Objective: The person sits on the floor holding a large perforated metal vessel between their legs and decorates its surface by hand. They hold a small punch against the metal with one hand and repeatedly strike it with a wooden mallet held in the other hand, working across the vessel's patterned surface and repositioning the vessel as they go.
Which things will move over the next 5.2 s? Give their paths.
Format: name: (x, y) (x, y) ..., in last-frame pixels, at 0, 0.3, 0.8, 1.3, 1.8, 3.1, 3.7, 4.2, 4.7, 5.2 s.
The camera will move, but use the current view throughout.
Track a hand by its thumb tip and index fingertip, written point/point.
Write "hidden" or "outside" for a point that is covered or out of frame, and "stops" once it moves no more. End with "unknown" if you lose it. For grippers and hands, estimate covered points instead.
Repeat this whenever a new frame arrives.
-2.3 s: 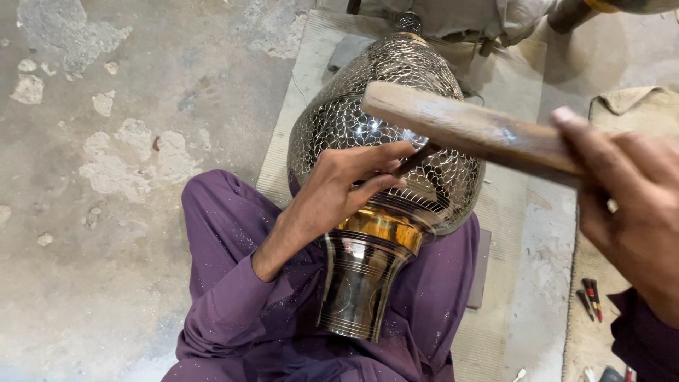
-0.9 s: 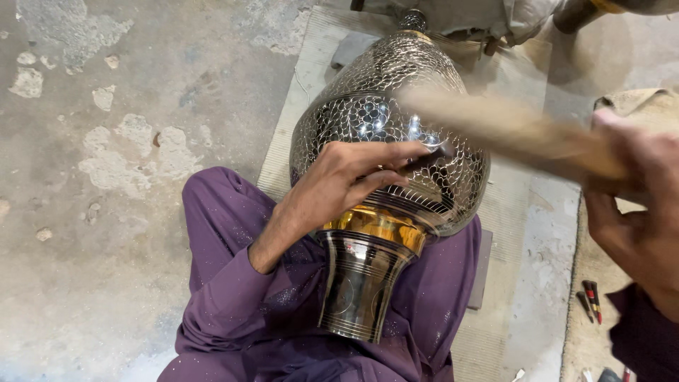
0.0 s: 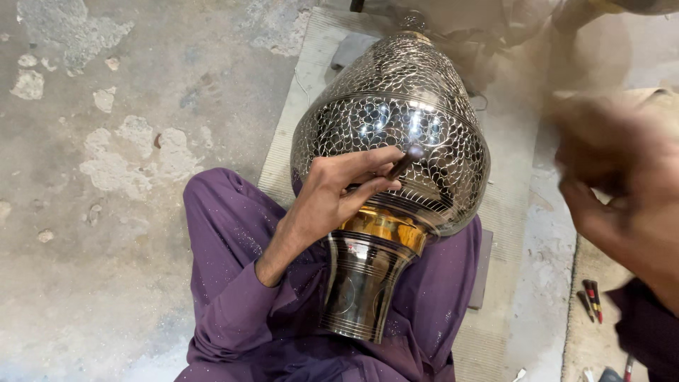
small dark metal punch: (403, 164) (395, 173) (411, 159) (403, 157) (390, 162) (395, 154) (381, 161) (379, 155) (391, 156) (383, 152)
wooden stick mallet: (520, 69) (464, 153) (622, 89) (524, 65) (479, 117) (463, 124) (457, 118) (470, 129) (600, 76) (595, 69)
left hand: (391, 184)/(400, 151) (390, 184)/(399, 152) (392, 176)/(413, 145) (389, 179)/(400, 143) (382, 183)/(388, 148) (381, 176)/(391, 143) (375, 182)/(381, 149) (377, 176)/(382, 144) (375, 176)/(388, 147) (373, 176)/(379, 141)
right hand: (565, 176)/(575, 106) (569, 175)/(543, 126) (584, 175)/(589, 114) (583, 171)/(587, 106) (577, 160)/(584, 93) (575, 158)/(551, 101) (576, 159)/(554, 93) (586, 166)/(563, 109) (562, 155)/(561, 96) (560, 136)/(536, 82)

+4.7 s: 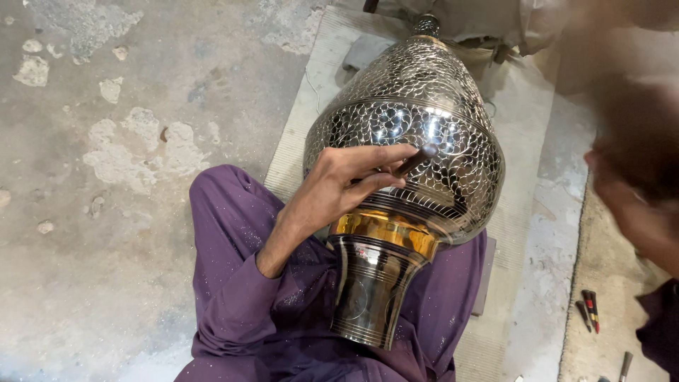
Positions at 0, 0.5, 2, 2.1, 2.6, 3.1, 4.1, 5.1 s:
large patterned metal vessel: (400, 180) (400, 180) (400, 180) (400, 180) (409, 175) (408, 154) (406, 165) (410, 184)
small dark metal punch: (412, 163) (405, 160) (238, 133) (239, 143) (302, 125) (312, 106) (270, 113) (479, 176)
wooden stick mallet: (631, 95) (629, 89) (491, 318) (456, 332) hidden hidden hidden (423, 362)
left hand: (395, 183)/(410, 154) (393, 184)/(402, 148) (263, 148)/(242, 128) (250, 143)/(248, 133) (311, 99)/(340, 114) (340, 111)/(354, 118) (288, 99)/(299, 107) (475, 209)/(486, 144)
right hand: (585, 172)/(590, 114) (587, 153)/(567, 99) (540, 334)/(513, 297) (520, 355)/(492, 333) (542, 195)/(519, 182) (506, 156)/(471, 145) (490, 207)/(497, 189) (466, 379)/(449, 354)

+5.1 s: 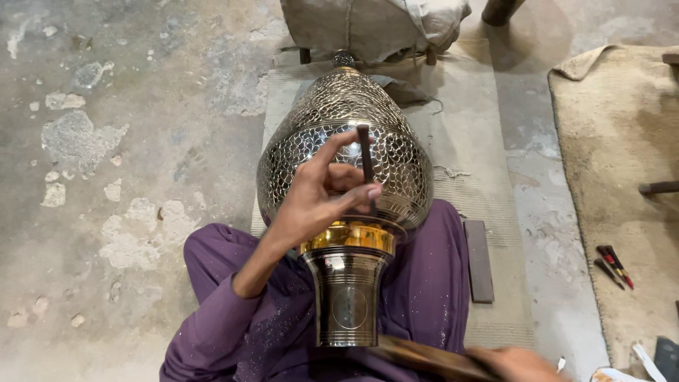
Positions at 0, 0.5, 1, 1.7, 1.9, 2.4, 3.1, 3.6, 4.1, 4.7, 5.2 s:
small dark metal punch: (366, 161) (430, 174) (444, 183) (440, 182) (437, 185) (435, 192) (444, 185) (435, 183) (430, 186) (430, 178) (434, 182)
wooden stick mallet: (435, 362) (531, 226) (555, 172) (514, 178) (485, 183) (479, 183) (557, 162) (517, 167) (485, 172) (507, 174) (500, 172)
left hand: (372, 189)/(363, 134) (411, 195)/(431, 163) (416, 202)/(446, 173) (414, 202)/(440, 172) (413, 201)/(439, 171) (409, 208)/(433, 179) (415, 201)/(445, 174) (408, 202)/(431, 176) stops
right hand: (480, 367)/(460, 347) (498, 288)/(502, 268) (493, 241)/(505, 229) (504, 230)/(523, 215) (503, 233)/(524, 216) (504, 235)/(524, 215) (513, 232)/(531, 222) (514, 222)/(533, 205) (510, 227)/(529, 214) (510, 235)/(536, 219) (511, 225)/(534, 210)

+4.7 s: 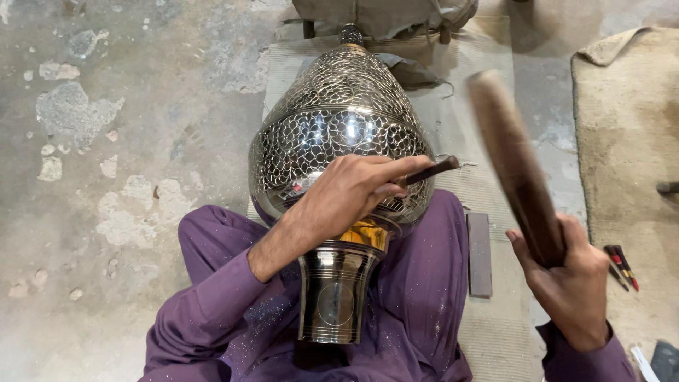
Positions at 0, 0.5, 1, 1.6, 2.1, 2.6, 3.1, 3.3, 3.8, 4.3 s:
small dark metal punch: (430, 172) (434, 177) (427, 176) (421, 184) (427, 170) (420, 174) (410, 184) (414, 182) (422, 172) (418, 173)
wooden stick mallet: (517, 170) (509, 167) (484, 160) (597, 173) (544, 135) (478, 161) (461, 171) (588, 190) (605, 133) (527, 139)
left hand: (402, 196)/(429, 164) (404, 196)/(432, 165) (399, 197)/(423, 163) (391, 200)/(419, 169) (397, 197)/(427, 161) (392, 192)/(418, 159) (387, 198)/(411, 170) (386, 201)/(410, 168) (392, 197)/(420, 162) (385, 191)/(412, 162)
right hand: (514, 237)/(545, 221) (516, 225)/(543, 211) (510, 220)/(536, 200) (509, 224)/(528, 213) (514, 219)/(541, 209) (510, 221)/(535, 201) (511, 222)/(526, 210) (501, 218)/(523, 208) (522, 217)/(542, 212) (516, 207)/(541, 192)

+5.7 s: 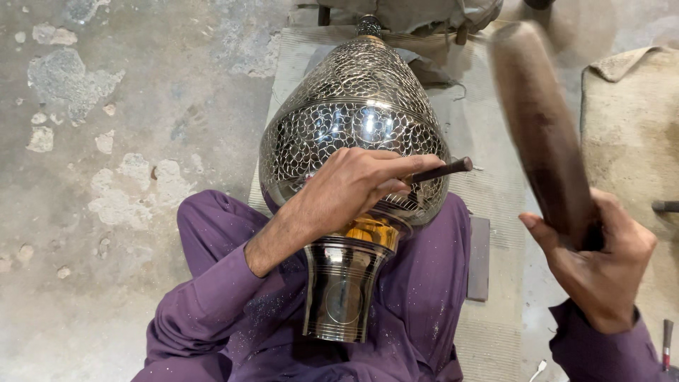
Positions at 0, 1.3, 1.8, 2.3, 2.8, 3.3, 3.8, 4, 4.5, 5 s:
small dark metal punch: (439, 172) (422, 179) (430, 166) (420, 171) (409, 174) (410, 171) (420, 165) (414, 162) (403, 164) (399, 169)
wooden stick mallet: (545, 138) (613, 150) (521, 143) (475, 155) (453, 151) (466, 154) (627, 115) (521, 126) (487, 116) (471, 127)
left hand: (407, 193)/(438, 162) (394, 197)/(416, 166) (399, 189)/(429, 155) (396, 187)/(422, 154) (389, 192)/(411, 154) (388, 191)/(407, 156) (393, 184)/(423, 149) (391, 182)/(417, 149) (382, 185)/(400, 150) (381, 192)/(396, 158)
right hand: (527, 219)/(563, 202) (526, 207)/(556, 180) (536, 208)/(575, 168) (537, 205)/(549, 166) (522, 188)/(530, 157) (530, 197)/(539, 157) (535, 195)/(576, 160) (527, 184)/(562, 151) (518, 162)/(544, 129) (513, 171)/(530, 141)

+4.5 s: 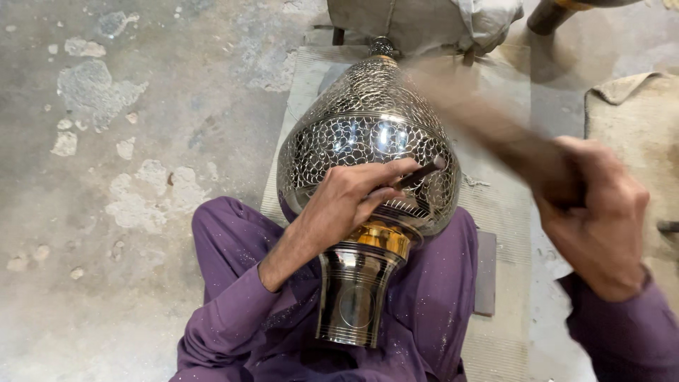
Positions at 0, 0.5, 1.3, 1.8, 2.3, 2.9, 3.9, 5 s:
small dark metal punch: (418, 175) (414, 180) (423, 172) (407, 175) (407, 177) (409, 175) (410, 168) (396, 174)
wooden stick mallet: (499, 133) (483, 142) (491, 146) (470, 142) (565, 103) (458, 151) (588, 99) (466, 163)
left hand: (398, 195)/(416, 162) (396, 201)/(412, 169) (398, 191)/(423, 160) (390, 195)/(405, 161) (389, 197)/(405, 164) (393, 194)/(405, 161) (390, 189)/(403, 156) (383, 190)/(394, 157)
right hand: (528, 176)/(552, 145) (523, 185)/(539, 156) (546, 191)/(560, 146) (536, 187)/(535, 139) (533, 197)/(558, 140) (535, 203)/(536, 157) (531, 184)/(555, 141) (542, 197)/(548, 149)

